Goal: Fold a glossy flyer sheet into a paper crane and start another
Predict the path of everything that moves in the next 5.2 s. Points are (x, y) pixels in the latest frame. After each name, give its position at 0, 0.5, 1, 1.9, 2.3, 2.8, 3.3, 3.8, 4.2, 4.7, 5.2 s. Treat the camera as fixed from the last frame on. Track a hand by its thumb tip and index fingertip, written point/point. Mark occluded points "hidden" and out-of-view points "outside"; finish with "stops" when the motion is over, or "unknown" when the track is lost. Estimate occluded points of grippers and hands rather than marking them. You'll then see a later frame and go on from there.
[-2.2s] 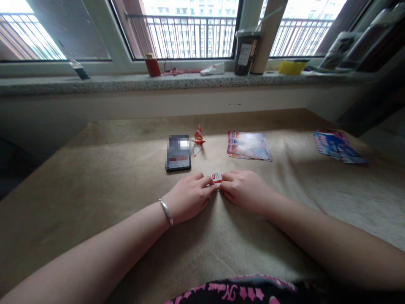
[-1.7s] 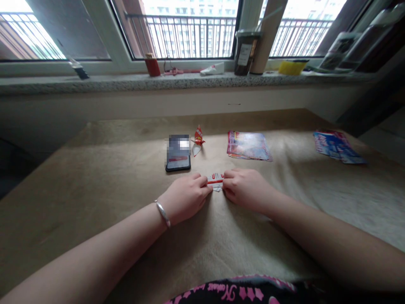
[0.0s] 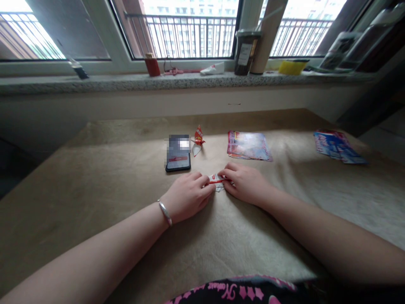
partly folded red and white flyer: (216, 182) (216, 181) (217, 193) (210, 193) (213, 188) (213, 183) (212, 181) (212, 183) (214, 183) stops
right hand: (225, 181)/(220, 178) (225, 180)/(223, 178) (223, 186)/(228, 188) (222, 193)/(219, 190) (218, 194)/(217, 191) (218, 190)/(219, 188) (216, 192)/(215, 188) (216, 192)/(219, 193) (219, 188)/(218, 190) (221, 185)/(223, 187) (221, 183)/(224, 184)

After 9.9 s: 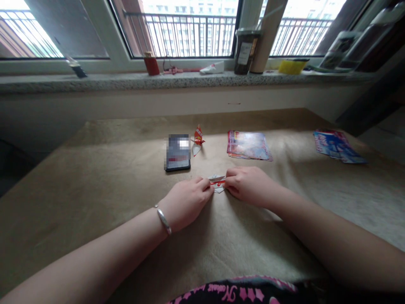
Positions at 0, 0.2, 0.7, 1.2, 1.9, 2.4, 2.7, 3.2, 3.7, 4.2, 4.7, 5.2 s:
left hand: (206, 196)/(214, 192) (205, 195)/(210, 193) (200, 194)/(210, 195) (206, 194)/(214, 189) (208, 196)/(215, 190) (205, 197)/(215, 190) (207, 197)/(216, 190) (206, 194)/(217, 185) (208, 191)/(211, 183) (207, 193)/(213, 179) (208, 195)/(218, 181) (208, 193)/(216, 189)
right hand: (228, 186)/(229, 189) (229, 186)/(230, 190) (233, 188)/(231, 193) (233, 188)/(231, 192) (222, 192)/(223, 192) (221, 191)/(222, 192) (221, 188)/(222, 188) (224, 180)/(217, 173) (223, 185)/(216, 180) (222, 187)/(218, 184) (221, 188)/(221, 187) (223, 188)/(221, 190)

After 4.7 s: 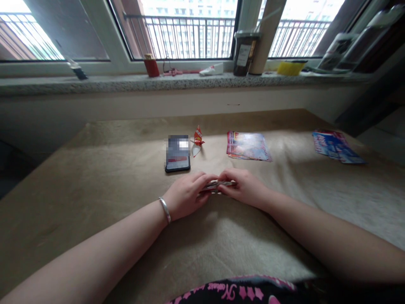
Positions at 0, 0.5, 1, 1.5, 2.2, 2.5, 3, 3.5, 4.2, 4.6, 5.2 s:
left hand: (207, 194)/(217, 180) (208, 192)/(216, 188) (210, 190)/(214, 189) (210, 191)/(212, 192) (208, 190)/(214, 191) (207, 191)/(213, 191) (208, 192)/(211, 191) (208, 192)/(211, 190) (208, 194)/(214, 190) (209, 195)/(212, 191) (208, 194)/(211, 191)
right hand: (220, 187)/(220, 186) (222, 188)/(220, 189) (220, 188)/(219, 189) (218, 197)/(220, 193) (218, 194)/(221, 192) (219, 191)/(222, 192) (218, 189)/(222, 191) (218, 187)/(224, 189) (218, 186)/(222, 187) (217, 186)/(221, 186) (222, 190)/(221, 191)

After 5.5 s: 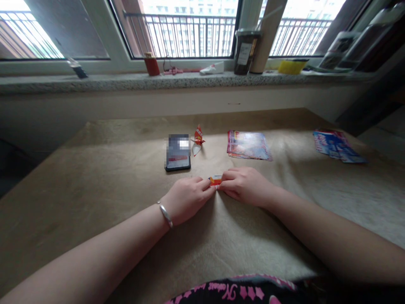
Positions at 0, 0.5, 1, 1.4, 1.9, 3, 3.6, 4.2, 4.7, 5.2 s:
left hand: (209, 194)/(213, 191) (210, 196)/(214, 191) (209, 196)/(213, 192) (209, 197)/(213, 193) (209, 196)/(213, 193) (207, 196)/(206, 197) (207, 196)/(215, 191) (209, 194)/(218, 189) (209, 191)/(215, 188) (215, 195)/(214, 186)
right hand: (223, 189)/(221, 191) (222, 187)/(221, 189) (224, 187)/(227, 190) (228, 189)/(231, 192) (230, 188)/(230, 193) (232, 188)/(230, 191) (225, 185)/(224, 185) (224, 184)/(221, 183) (225, 185)/(218, 184) (222, 187)/(215, 186)

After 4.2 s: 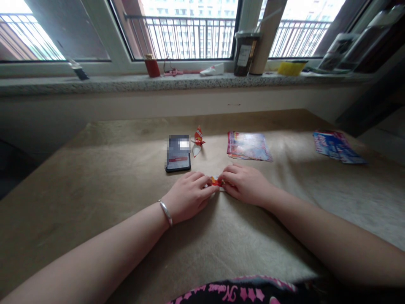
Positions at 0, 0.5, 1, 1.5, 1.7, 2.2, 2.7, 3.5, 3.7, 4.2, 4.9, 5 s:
left hand: (210, 195)/(219, 190) (210, 191)/(215, 189) (216, 196)/(215, 187) (211, 197)/(214, 189) (210, 195)/(215, 189) (209, 193)/(217, 188) (210, 193)/(211, 192) (212, 193)/(209, 194) (211, 193)/(209, 194) (211, 192)/(211, 192) (210, 189)/(206, 192) (210, 189)/(206, 192)
right hand: (224, 185)/(222, 183) (226, 186)/(218, 185) (222, 187)/(216, 186) (224, 191)/(217, 187) (222, 192)/(218, 189) (221, 194)/(219, 190) (218, 191)/(221, 191) (218, 191)/(218, 192) (219, 190)/(218, 191) (218, 183)/(221, 184) (219, 185)/(222, 186) (218, 187)/(222, 187)

